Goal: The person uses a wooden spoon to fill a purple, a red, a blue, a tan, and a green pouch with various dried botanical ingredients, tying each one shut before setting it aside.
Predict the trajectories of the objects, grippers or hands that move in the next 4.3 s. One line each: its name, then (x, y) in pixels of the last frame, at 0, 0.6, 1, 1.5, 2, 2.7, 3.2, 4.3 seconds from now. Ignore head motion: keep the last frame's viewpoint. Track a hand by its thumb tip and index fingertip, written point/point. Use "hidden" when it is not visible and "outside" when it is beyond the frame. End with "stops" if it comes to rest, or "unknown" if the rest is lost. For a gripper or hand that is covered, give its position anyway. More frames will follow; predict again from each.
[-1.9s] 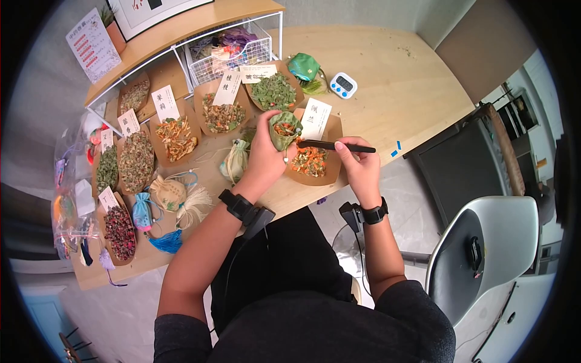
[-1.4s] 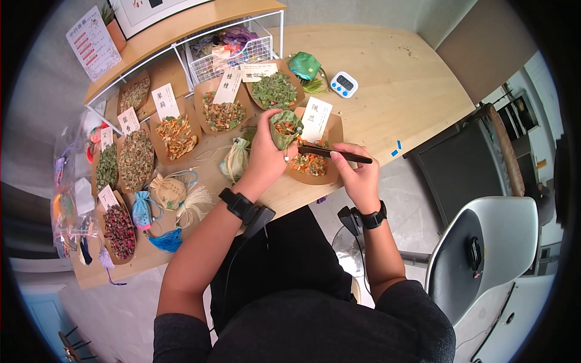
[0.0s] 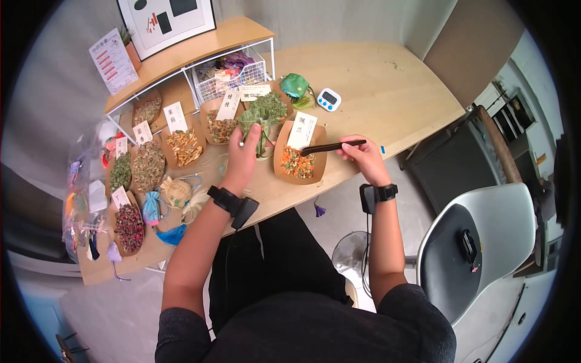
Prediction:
olive green drawstring pouch: (255, 127) (235, 164) (245, 173) (234, 179) (243, 182) (374, 115) (358, 129) (353, 122)
dark wooden tongs: (333, 146) (320, 147) (326, 149) (326, 149) (326, 149) (326, 149) (326, 149) (317, 140)
left hand: (252, 126)/(258, 121) (209, 147)/(240, 137) (214, 154)/(246, 146) (187, 161)/(210, 163) (194, 152)/(215, 171) (246, 152)/(251, 150) (273, 163)/(268, 150) (296, 162)/(293, 163)
right hand: (345, 146)/(342, 141) (350, 148)/(347, 125) (263, 166)/(264, 152) (276, 140)/(277, 151) (248, 177)/(249, 147) (377, 107)/(375, 100) (364, 121)/(371, 116) (313, 141)/(313, 140)

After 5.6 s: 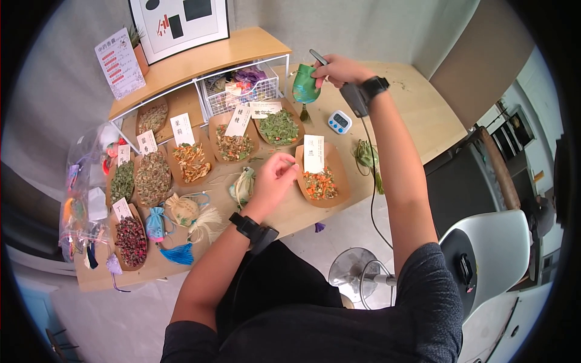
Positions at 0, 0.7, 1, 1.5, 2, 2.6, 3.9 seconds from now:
dark wooden tongs: (319, 58) (305, 162) (331, 101) (316, 112) (309, 115) (306, 111) (314, 109)
emerald green and teal pouch: (306, 84) (290, 171) (282, 165) (291, 167) (293, 168) (286, 161) (291, 164)
left hand: (297, 168)/(293, 159) (303, 191)/(293, 149) (297, 184)/(287, 157) (303, 184)/(293, 155) (304, 185)/(294, 154) (299, 175)/(281, 147) (302, 177)/(284, 144)
right hand: (315, 75)/(316, 77) (310, 175)/(308, 168) (317, 90)/(314, 103) (318, 103)/(320, 110) (315, 104)/(310, 112) (306, 106)/(300, 103) (321, 101)/(317, 106)

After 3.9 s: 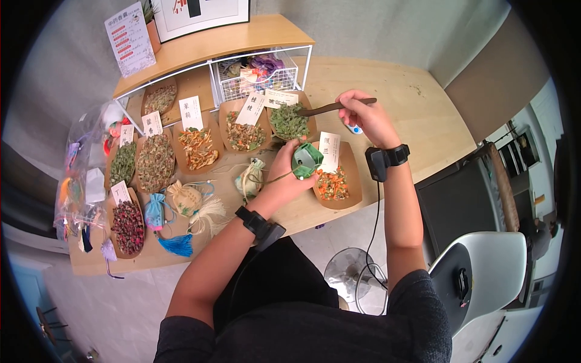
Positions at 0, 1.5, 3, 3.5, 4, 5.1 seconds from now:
dark wooden tongs: (336, 106) (337, 138) (345, 131) (341, 137) (332, 143) (339, 146)
emerald green and teal pouch: (306, 161) (264, 143) (266, 162) (266, 146) (266, 153) (263, 159)
left hand: (316, 175)/(299, 139) (271, 144)/(278, 119) (246, 171)/(286, 145) (260, 149)/(282, 123) (249, 156)/(281, 134) (241, 161)/(277, 148)
right hand: (344, 99)/(339, 103) (337, 137)/(337, 138) (346, 131)/(345, 128) (340, 137)/(340, 133) (329, 144)/(328, 139) (347, 141)/(345, 137)

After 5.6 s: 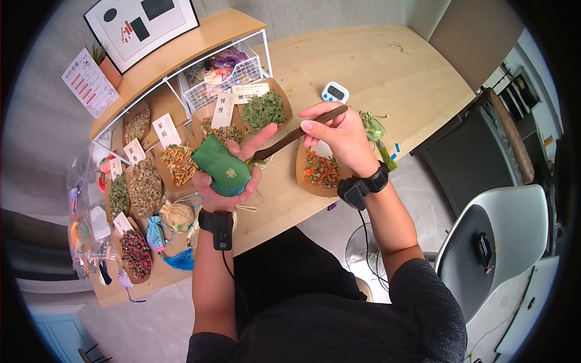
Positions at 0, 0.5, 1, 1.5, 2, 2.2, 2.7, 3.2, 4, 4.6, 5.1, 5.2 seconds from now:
dark wooden tongs: (300, 132) (324, 92) (342, 93) (361, 179) (331, 183) (317, 185) (277, 189) (296, 172) (388, 118) (343, 100) (280, 99) (275, 102)
emerald green and teal pouch: (221, 166) (216, 158) (215, 151) (234, 167) (230, 184) (233, 184) (237, 186) (234, 182) (238, 154) (265, 148) (279, 156) (280, 156)
paper tray of orange and green botanicals: (321, 166) (321, 166) (321, 166) (325, 161) (324, 152) (321, 156) stops
left hand: (201, 176)/(233, 148) (201, 169)/(225, 135) (200, 161)/(222, 125) (222, 180)/(245, 148) (211, 173)/(246, 185) (215, 182)/(250, 188) (209, 214)/(238, 186) (221, 170)/(252, 182) (232, 171)/(255, 135) (286, 171)/(276, 150) (293, 182)/(287, 160) (293, 182)/(287, 160)
right hand: (305, 124)/(300, 115) (333, 85)/(327, 76) (351, 85)/(348, 87) (355, 182)/(350, 174) (360, 167)/(354, 157) (336, 171)/(327, 160) (282, 187)/(271, 182) (301, 172)/(297, 164) (368, 101)/(358, 94) (359, 93)/(342, 95) (280, 95)/(278, 99) (272, 99)/(273, 103)

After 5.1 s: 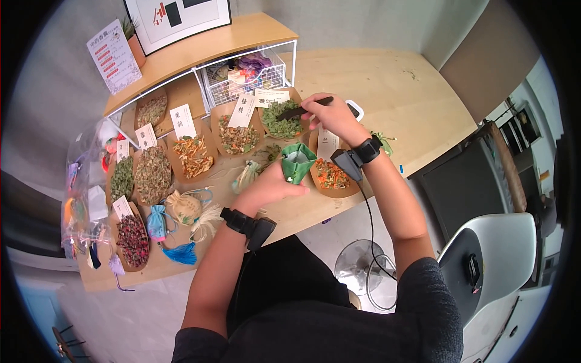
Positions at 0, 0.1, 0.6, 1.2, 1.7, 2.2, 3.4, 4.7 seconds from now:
dark wooden tongs: (304, 109) (299, 111) (303, 104) (321, 96) (311, 134) (326, 91) (301, 98) (300, 88)
emerald green and teal pouch: (297, 162) (297, 162) (294, 158) (288, 152) (288, 152) stops
left hand: (307, 189)/(303, 167) (307, 189)/(303, 167) (307, 182)/(301, 157) (307, 171)/(297, 145) (306, 175)/(296, 152) (306, 176)/(298, 157) (307, 181)/(302, 166) (307, 178)/(300, 155)
right hand: (306, 105)/(302, 109) (298, 107)/(296, 111) (299, 103)/(292, 95) (321, 92)/(307, 78) (307, 134)/(294, 127) (326, 86)/(322, 94) (297, 95)/(293, 93) (296, 84)/(297, 90)

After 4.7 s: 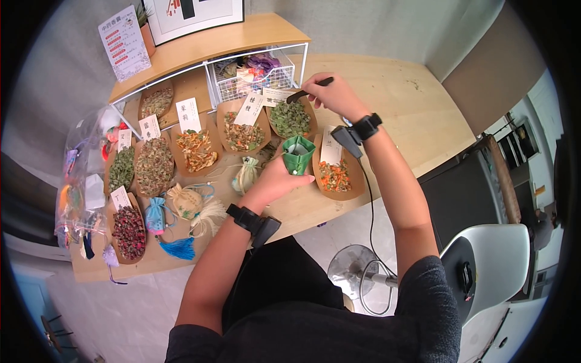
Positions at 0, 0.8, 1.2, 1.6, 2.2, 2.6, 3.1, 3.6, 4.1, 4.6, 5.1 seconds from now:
dark wooden tongs: (310, 90) (306, 95) (302, 101) (321, 88) (319, 130) (334, 102) (312, 109) (311, 109) (336, 98) (347, 107) (329, 109)
left hand: (311, 179)/(305, 156) (311, 179)/(305, 155) (311, 180)/(305, 155) (311, 177)/(305, 159) (310, 176)/(304, 151) (312, 184)/(308, 168) (312, 185)/(307, 166) (312, 184)/(307, 163) (310, 176)/(303, 144) (310, 178)/(305, 149) (311, 185)/(307, 170)
right hand: (306, 86)/(307, 92) (301, 91)/(302, 97) (298, 99)/(293, 95) (319, 86)/(310, 79) (315, 131)/(309, 133) (333, 96)/(332, 104) (309, 103)/(307, 110) (308, 107)/(300, 97) (336, 96)/(323, 80) (347, 100)/(337, 105) (327, 105)/(323, 110)

